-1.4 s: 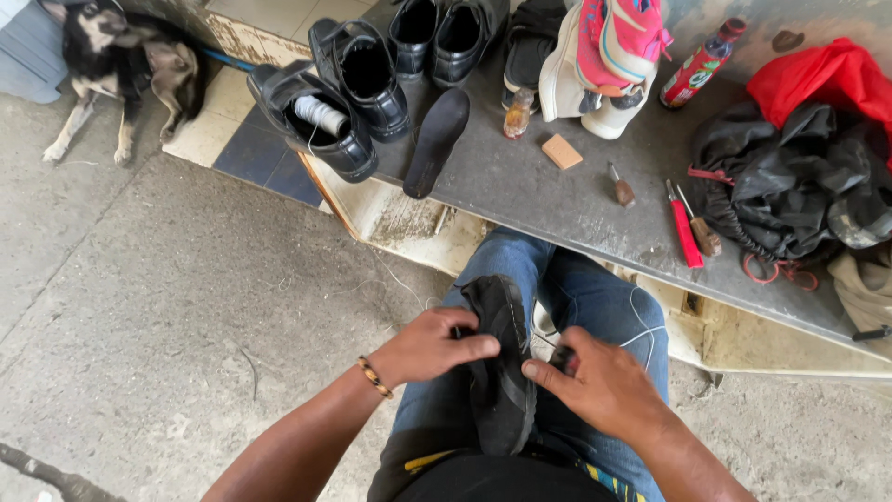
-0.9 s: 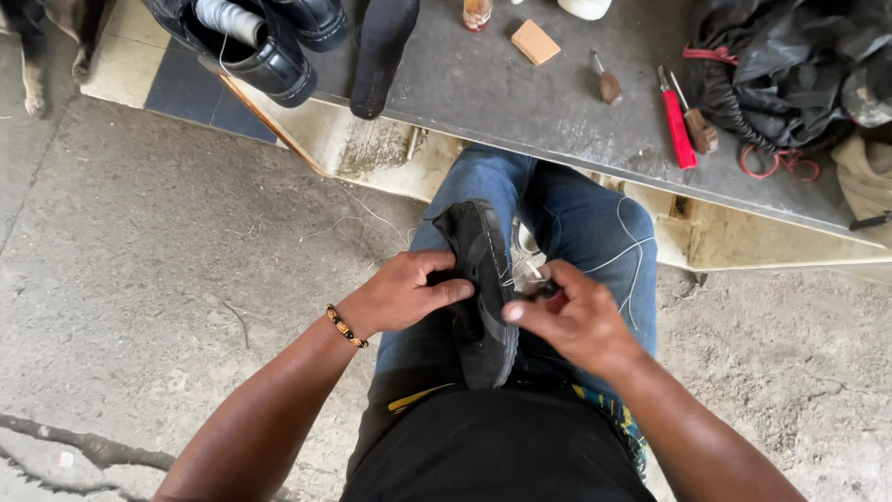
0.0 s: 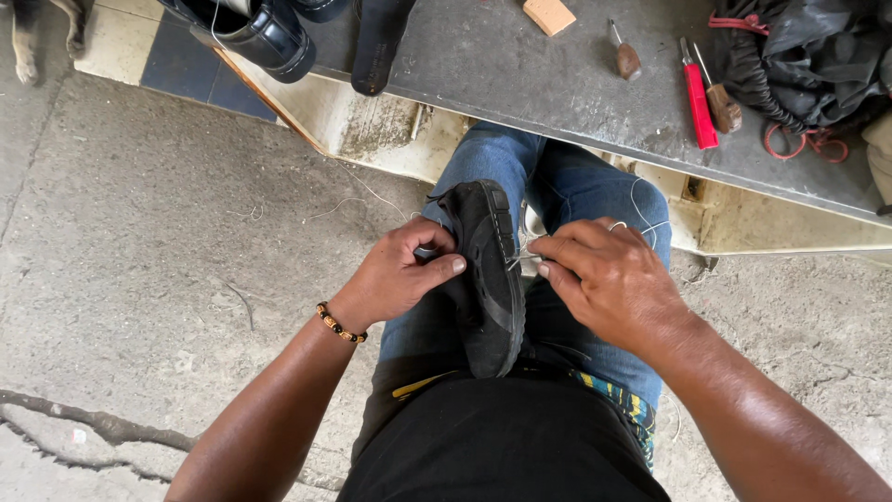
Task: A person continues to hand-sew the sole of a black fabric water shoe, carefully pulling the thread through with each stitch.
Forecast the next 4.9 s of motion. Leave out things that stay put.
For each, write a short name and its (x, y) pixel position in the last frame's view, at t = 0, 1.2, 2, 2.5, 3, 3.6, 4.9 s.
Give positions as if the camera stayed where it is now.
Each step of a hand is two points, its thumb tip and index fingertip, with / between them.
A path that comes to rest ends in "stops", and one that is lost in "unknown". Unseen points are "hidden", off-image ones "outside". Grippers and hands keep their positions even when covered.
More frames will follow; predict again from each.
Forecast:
black fabric water shoe: (485, 276) (486, 274) (485, 272) (479, 275) (477, 277) (476, 276) (467, 275)
black-handled sewing awl: hidden hidden hidden (546, 279) (541, 282) (532, 278) (588, 290)
white sewing thread: (527, 258) hidden (533, 261) (437, 216) (439, 256) (441, 240) (639, 258)
left hand: (464, 267)/(455, 263) (458, 262)/(453, 262) (460, 256)/(448, 265) (379, 219)/(380, 243) (379, 236)/(382, 262) (429, 241)/(400, 244) (466, 228)/(429, 213)

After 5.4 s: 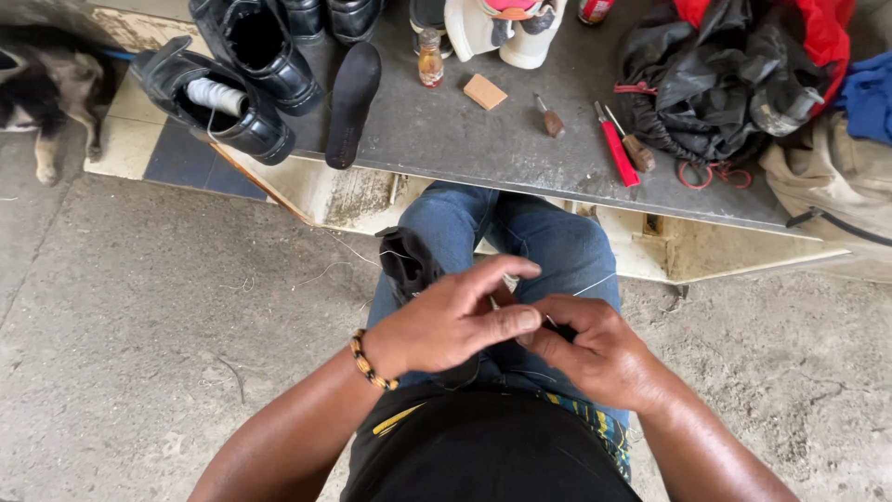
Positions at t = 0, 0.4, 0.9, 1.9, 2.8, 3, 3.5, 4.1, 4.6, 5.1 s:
black-handled sewing awl: (560, 329) (630, 259) (630, 244) (622, 249) (529, 167) (522, 131) (501, 123) (513, 122) (521, 122) (536, 137)
white sewing thread: (591, 286) (541, 253) (533, 235) (487, 225) (416, 250) (421, 251) (431, 226) stops
small glass bottle of amber liquid: (429, 61) (429, 61) (429, 61) (429, 61) (428, 48) (435, 40) (476, 99) (502, 116) (503, 114) (494, 92)
small metallic bottle cap: (429, 40) (429, 40) (429, 40) (429, 40) (431, 37) (439, 51) (459, 89) (436, 94) (443, 110) (458, 127)
left hand: (531, 327)/(543, 283) (501, 270)/(505, 237) (488, 231)/(491, 192) (412, 194)/(420, 167) (438, 81)/(428, 49) (444, 64)/(434, 25) (482, 92)/(463, 95) (430, 68)/(441, 128) (435, 123)/(454, 104) (448, 130)/(468, 125)
right hand: (528, 333)/(535, 350) (592, 268)/(587, 267) (585, 252)/(581, 254) (576, 257)/(575, 264) (519, 181)/(516, 165) (510, 143)/(508, 153) (463, 143)/(474, 126) (498, 150)/(510, 114) (486, 135)/(509, 126) (510, 137)/(511, 121)

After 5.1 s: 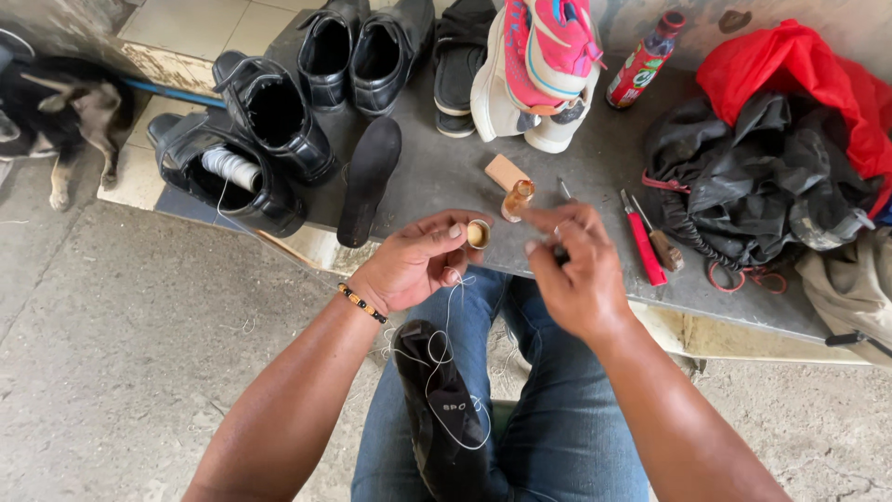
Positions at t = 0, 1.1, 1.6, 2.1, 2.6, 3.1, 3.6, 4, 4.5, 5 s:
black-handled sewing awl: (559, 252) (595, 302) (556, 321) (531, 322) (560, 322) (532, 331) (563, 291) (529, 213) (535, 276) (540, 287)
small glass bottle of amber liquid: (517, 201) (517, 201) (517, 201) (517, 201) (517, 201) (517, 201) (517, 201) (516, 200) (506, 273) (502, 276)
small metallic bottle cap: (477, 234) (473, 235) (494, 230) (503, 237) (495, 226) (479, 215) (449, 190) (448, 225) (481, 255) hidden
left hand: (466, 238)/(487, 229) (461, 233)/(482, 233) (482, 228)/(502, 229) (490, 234)/(511, 235) (484, 225)/(503, 223) (469, 215)/(487, 213) (440, 188)/(452, 186) (450, 223)/(454, 212) (486, 248)/(487, 245) (488, 244)/(476, 255)
right hand: (531, 249)/(534, 233) (560, 326)/(551, 283) (495, 333)/(516, 308) (489, 316)/(503, 319) (511, 326)/(536, 316) (503, 322)/(506, 321) (531, 284)/(542, 292) (494, 216)/(529, 195) (486, 292)/(504, 252) (496, 287)/(508, 254)

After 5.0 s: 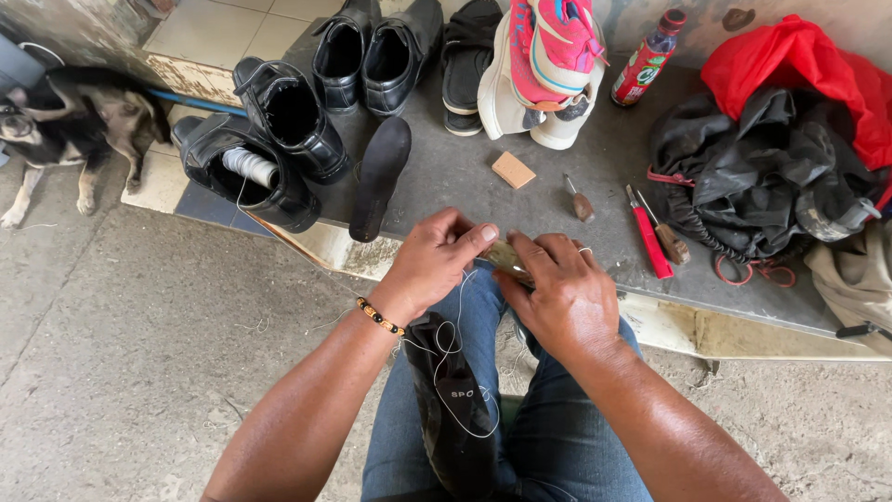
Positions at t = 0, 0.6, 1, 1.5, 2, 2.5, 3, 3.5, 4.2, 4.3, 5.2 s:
black-handled sewing awl: (546, 277) (552, 290) (542, 329) (561, 340) (581, 352) (574, 358) (575, 338) (631, 212) (640, 156) (659, 149) (641, 453)
white sewing thread: (449, 335) (447, 337) (440, 390) (459, 423) (461, 435) (455, 432) (442, 418) (452, 346) (456, 332) (453, 333) (447, 378)
small glass bottle of amber liquid: (507, 261) (515, 297) (515, 321) (518, 348) (531, 360) (531, 361) (527, 333) (594, 200) (602, 156) (599, 172) (599, 172)
small metallic bottle cap: hidden hidden hidden hidden hidden hidden (506, 313) (603, 183) (613, 139) (610, 158) (610, 158)
left hand: (495, 235)/(484, 247) (498, 286)/(496, 285) (514, 280)/(499, 317) (521, 291)/(501, 338) (524, 305)/(513, 342) (529, 318)/(511, 346) (514, 290)/(501, 323) (489, 265)/(465, 295) (470, 284)/(448, 306) (471, 286)/(448, 307) outside/(550, 498)
right hand: (503, 277)/(515, 244) (504, 327)/(508, 302) (507, 350)/(517, 312) (515, 347)/(534, 324) (526, 373)/(540, 342) (518, 382)/(529, 333) (527, 358)/(530, 325) (585, 220)/(609, 212) (588, 157)/(625, 135) (607, 155)/(641, 131) (597, 461)/(584, 428)

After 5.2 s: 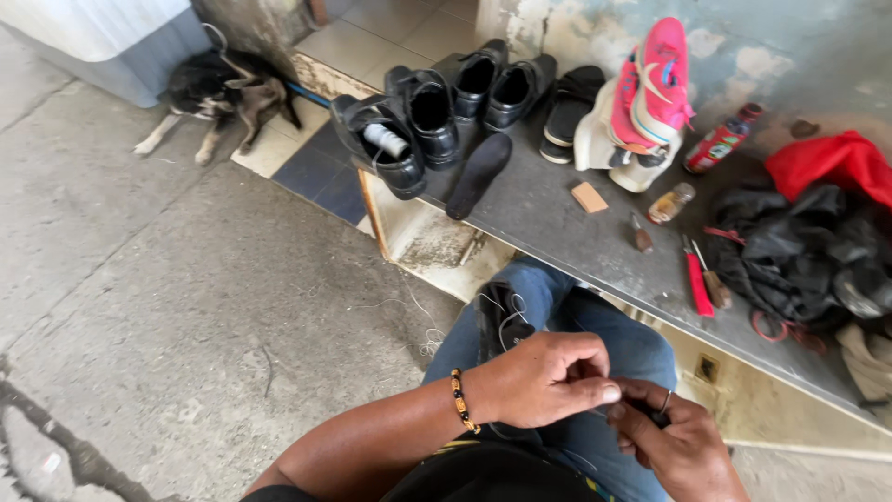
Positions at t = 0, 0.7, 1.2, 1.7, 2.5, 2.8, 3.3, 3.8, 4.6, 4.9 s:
black-handled sewing awl: (659, 416) (650, 432) (638, 439) (604, 454) (616, 456) (639, 454) (623, 464) (612, 456) (620, 453) (587, 413)
white sewing thread: (510, 315) (583, 413) (506, 310) (511, 310) (510, 315) (509, 315) (515, 317) (515, 315) (513, 314) (527, 310)
left hand: (615, 401)/(595, 395) (569, 418)/(565, 413) (592, 409)/(598, 391) (582, 385)/(584, 400) (578, 398)/(572, 405) (561, 381)/(549, 387) (590, 410)/(611, 409) (574, 387)/(570, 394) (563, 384)/(552, 385) (543, 345)/(521, 352)
right hand: (620, 415)/(610, 392) (600, 423)/(603, 427) (612, 433)/(601, 391) (565, 456)/(569, 397) (578, 450)/(577, 412) (603, 441)/(600, 409) (584, 457)/(584, 409) (571, 453)/(580, 392) (578, 440)/(583, 453) (587, 435)/(587, 459)

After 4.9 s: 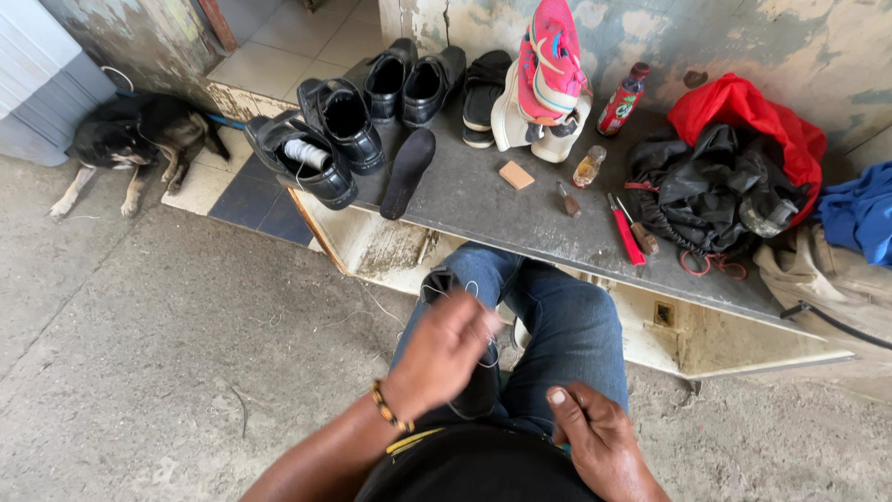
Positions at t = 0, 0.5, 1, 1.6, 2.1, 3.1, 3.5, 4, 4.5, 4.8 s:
black fabric water shoe: (471, 365) (465, 344) (468, 345) (467, 347) (463, 349) (459, 342) (459, 344) (470, 331) (476, 346) (465, 347)
black-handled sewing awl: (554, 384) (513, 344) (514, 365) (514, 369) (530, 356) (569, 327) hidden hidden hidden (719, 289)
white sewing thread: (474, 293) (465, 302) (468, 317) (460, 323) (466, 333) (481, 320) (553, 319) (513, 352) (521, 384) (590, 308)
left hand: (492, 323)/(476, 334) (467, 313)/(457, 306) (455, 318)/(435, 306) (448, 357)/(457, 337) (445, 377)/(457, 349) (439, 308)/(447, 327) (432, 328)/(437, 338) (540, 446)/(564, 417) (478, 347)/(461, 332) (445, 353)/(423, 351)
right hand: (553, 404)/(557, 427) (491, 345)/(489, 335) (474, 380)/(494, 325) (482, 372)/(493, 339) (478, 381)/(485, 350) (545, 337)/(541, 349) (639, 303)/(631, 301) (511, 338)/(506, 344) (525, 341)/(519, 350) (683, 271)/(686, 271)

